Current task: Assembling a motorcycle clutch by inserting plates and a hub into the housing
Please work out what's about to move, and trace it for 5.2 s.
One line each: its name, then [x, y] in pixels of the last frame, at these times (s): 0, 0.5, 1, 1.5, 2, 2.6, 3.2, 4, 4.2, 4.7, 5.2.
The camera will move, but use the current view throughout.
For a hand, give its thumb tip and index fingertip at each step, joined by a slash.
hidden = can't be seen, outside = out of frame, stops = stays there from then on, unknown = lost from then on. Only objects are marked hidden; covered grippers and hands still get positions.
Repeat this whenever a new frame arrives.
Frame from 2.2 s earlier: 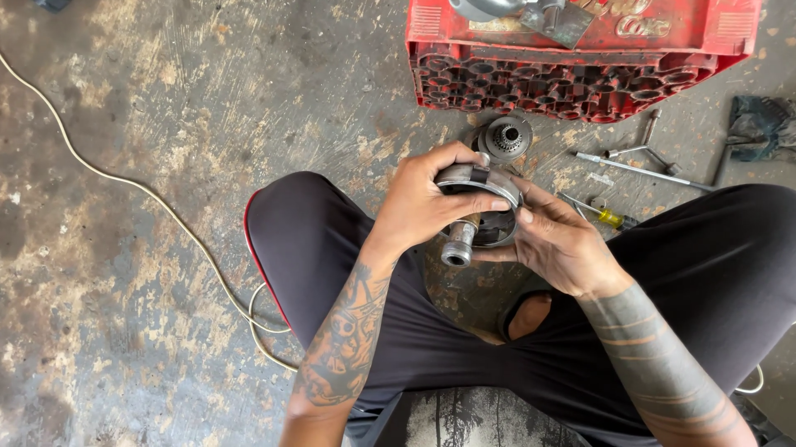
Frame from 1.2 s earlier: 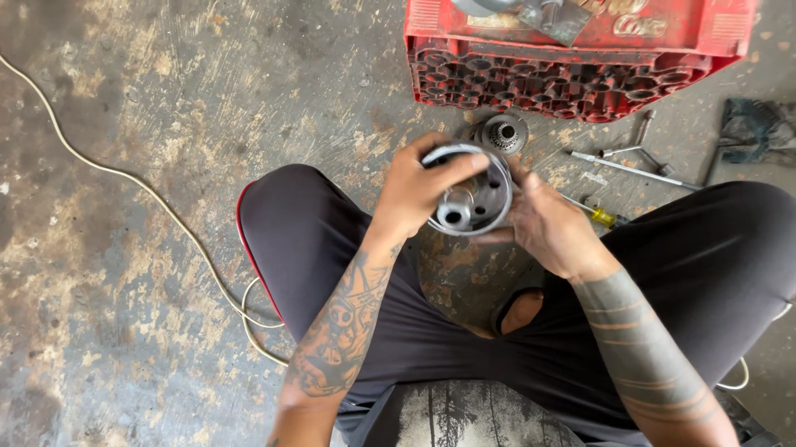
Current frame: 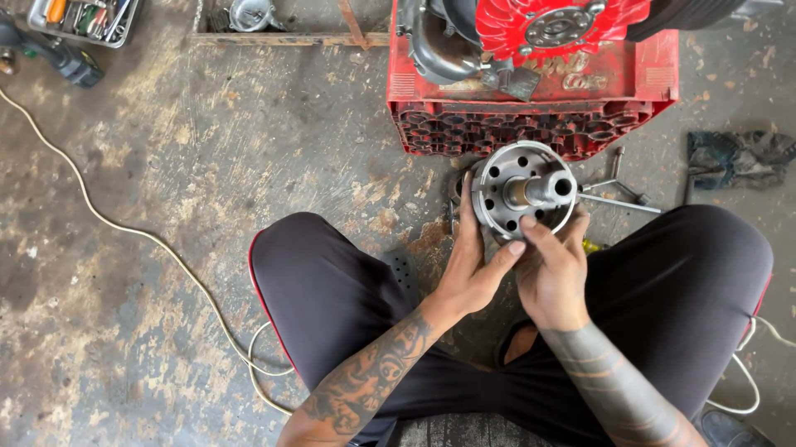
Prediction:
metal clutch housing with shaft: [524, 191] [483, 211] [501, 271] [505, 271] [497, 274] [514, 257] [511, 248] [507, 237] [508, 236] [520, 234] [526, 230]
left hand: [528, 246]/[470, 175] [442, 218]/[444, 166] [480, 232]/[491, 217] [477, 227]/[492, 235] [483, 222]/[496, 221] [476, 220]/[508, 208] [478, 214]/[506, 227] [493, 249]/[498, 207] [496, 248]/[500, 205] [506, 246]/[508, 208] [508, 228]/[516, 207]
right hand: [528, 220]/[558, 199] [534, 235]/[526, 248] [506, 251]/[507, 222] [508, 238]/[500, 225] [503, 233]/[503, 226] [539, 215]/[539, 210] [544, 215]/[541, 210] [526, 214]/[529, 184] [523, 219]/[521, 192] [541, 216]/[536, 198] [542, 203]/[533, 197]

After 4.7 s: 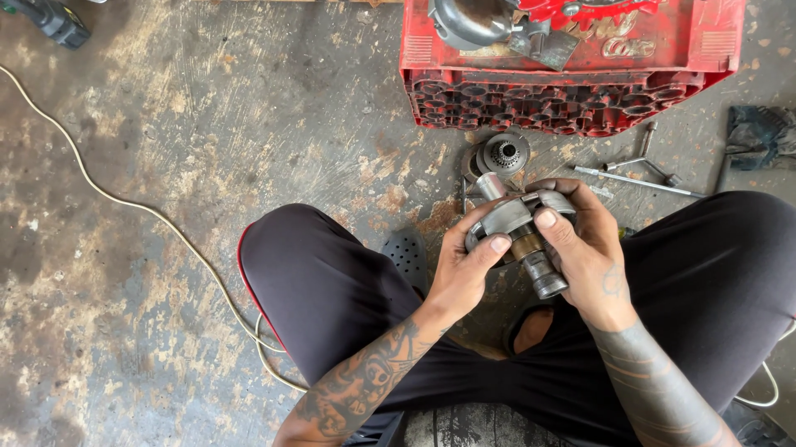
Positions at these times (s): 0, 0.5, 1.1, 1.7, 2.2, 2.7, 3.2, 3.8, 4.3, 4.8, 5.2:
metal clutch housing with shaft: [520, 228] [526, 224] [545, 224] [563, 226] [566, 225] [541, 218] [543, 223] [535, 225] [523, 214] [529, 209] [513, 231]
left hand: [504, 242]/[508, 199] [507, 220]/[516, 196] [494, 198]/[535, 201] [515, 231]/[534, 195] [518, 229]/[529, 193] [500, 223]/[516, 192] [512, 235]/[523, 199] [500, 218]/[514, 197] [477, 198]/[487, 186] [481, 216]/[492, 174] [487, 238]/[501, 198]
right hand: [543, 212]/[538, 190] [544, 197]/[534, 188] [572, 174]/[562, 187] [601, 188]/[595, 192] [610, 198]/[606, 193] [602, 198]/[588, 185] [602, 200]/[594, 188] [589, 205]/[585, 204] [577, 188]/[569, 190] [603, 203]/[584, 196] [575, 213]/[556, 213]

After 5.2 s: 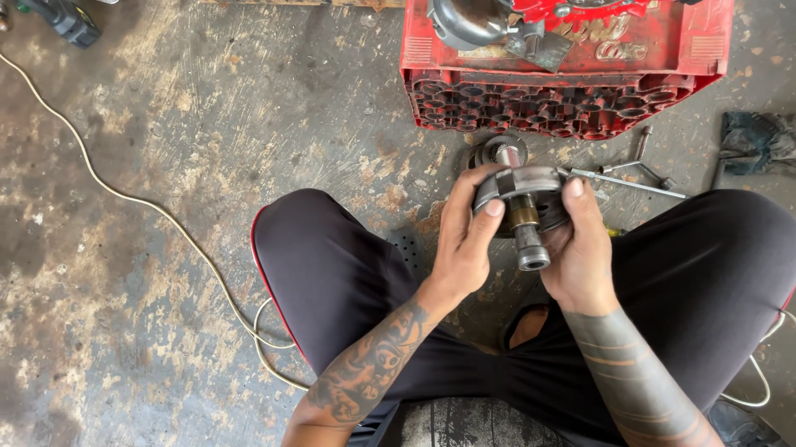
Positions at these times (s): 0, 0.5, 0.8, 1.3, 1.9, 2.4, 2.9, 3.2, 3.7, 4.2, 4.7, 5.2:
metal clutch housing with shaft: [519, 201] [515, 206] [514, 206] [511, 199] [535, 203] [510, 189] [521, 194] [520, 199] [515, 206] [522, 199] [514, 174] [507, 218]
left hand: [494, 203]/[507, 167] [501, 194]/[504, 175] [503, 193]/[506, 175] [505, 189]/[502, 172] [512, 196]/[513, 188] [470, 171]/[488, 158] [505, 200]/[503, 179] [502, 205]/[497, 188] [488, 202]/[488, 201] [510, 187]/[504, 186] [483, 176]/[487, 148] [494, 201]/[501, 171]
right hand: [579, 184]/[561, 187] [560, 192]/[553, 198] [559, 189]/[552, 202] [553, 178]/[549, 188] [522, 202]/[553, 172] [564, 173]/[542, 156] [562, 175]/[551, 164] [559, 186]/[551, 163] [549, 191]/[550, 179] [565, 172]/[554, 172] [574, 174]/[532, 174] [545, 191]/[531, 195]

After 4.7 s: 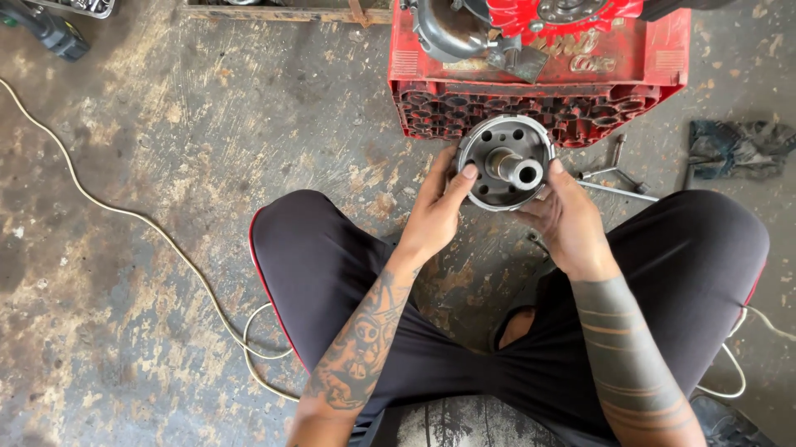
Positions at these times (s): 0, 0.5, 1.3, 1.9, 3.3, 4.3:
metal clutch housing with shaft: [505, 164] [500, 203] [499, 193] [507, 197] [508, 193] [510, 200]
left hand: [476, 164]/[479, 141] [487, 186]/[494, 158] [467, 175]/[470, 173] [495, 197]/[477, 181] [463, 181]/[474, 156] [501, 202]/[492, 174]
right hand: [562, 163]/[522, 166] [535, 176]/[522, 182] [522, 189]/[525, 161] [549, 197]/[538, 180] [571, 192]/[553, 176] [579, 192]/[550, 175]

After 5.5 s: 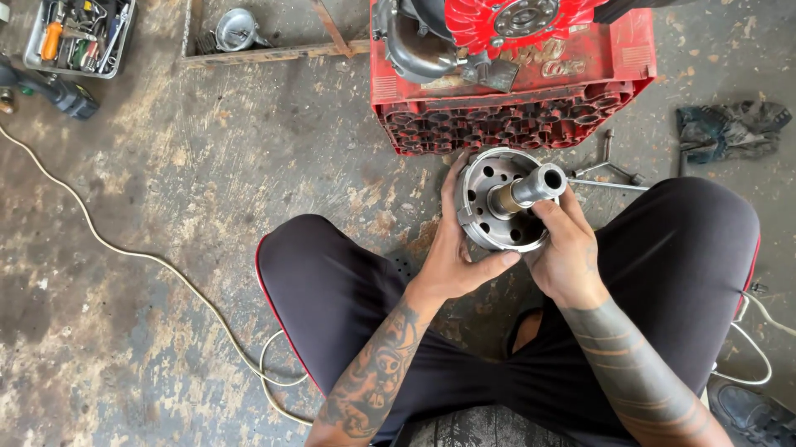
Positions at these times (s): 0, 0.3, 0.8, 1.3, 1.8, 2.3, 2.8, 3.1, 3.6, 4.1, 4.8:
metal clutch housing with shaft: [506, 200] [506, 205] [479, 212] [495, 221] [490, 206] [497, 206] [487, 204] [486, 206] [467, 203] [456, 223] [459, 236]
left hand: [521, 261]/[466, 153] [511, 263]/[472, 156] [452, 256]/[452, 158] [467, 269]/[458, 173] [463, 246]/[452, 165] [449, 235]/[462, 161] [442, 230]/[453, 168] [450, 236]/[448, 163] [422, 211]/[440, 168] [403, 215]/[427, 160] [385, 212]/[462, 175]
right hand: [538, 194]/[546, 166] [542, 202]/[541, 185] [514, 248]/[523, 157] [527, 267]/[539, 179] [525, 236]/[537, 166] [527, 230]/[550, 181] [512, 227]/[547, 174] [516, 233]/[549, 166] [493, 252]/[517, 160] [511, 244]/[506, 167] [500, 271]/[490, 178]

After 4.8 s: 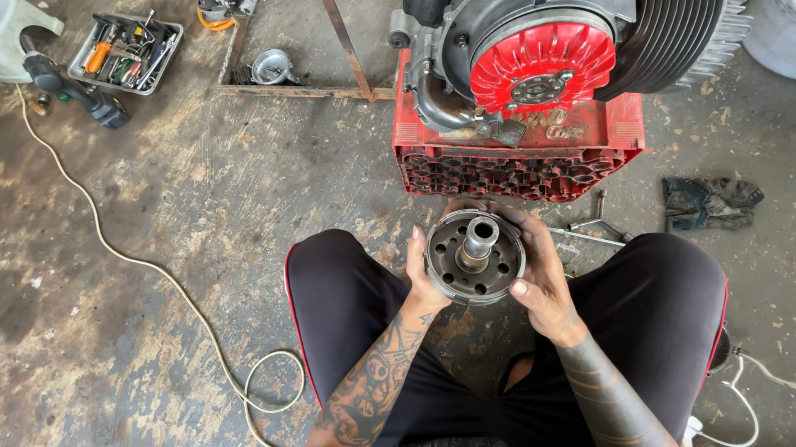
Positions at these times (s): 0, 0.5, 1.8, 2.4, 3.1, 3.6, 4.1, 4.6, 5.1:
metal clutch housing with shaft: [474, 257] [478, 258] [497, 242] [478, 238] stops
left hand: [410, 228]/[480, 206] [416, 212]/[483, 206] [471, 257]/[486, 214] [449, 251]/[461, 212] [483, 271]/[464, 204] [488, 270]/[465, 203] [487, 271]/[464, 205] stops
right hand: [509, 290]/[505, 210] [499, 310]/[502, 210] [540, 260]/[536, 196] [490, 277]/[521, 201] [500, 274]/[519, 200] [505, 271]/[522, 197] [506, 273]/[522, 200] stops

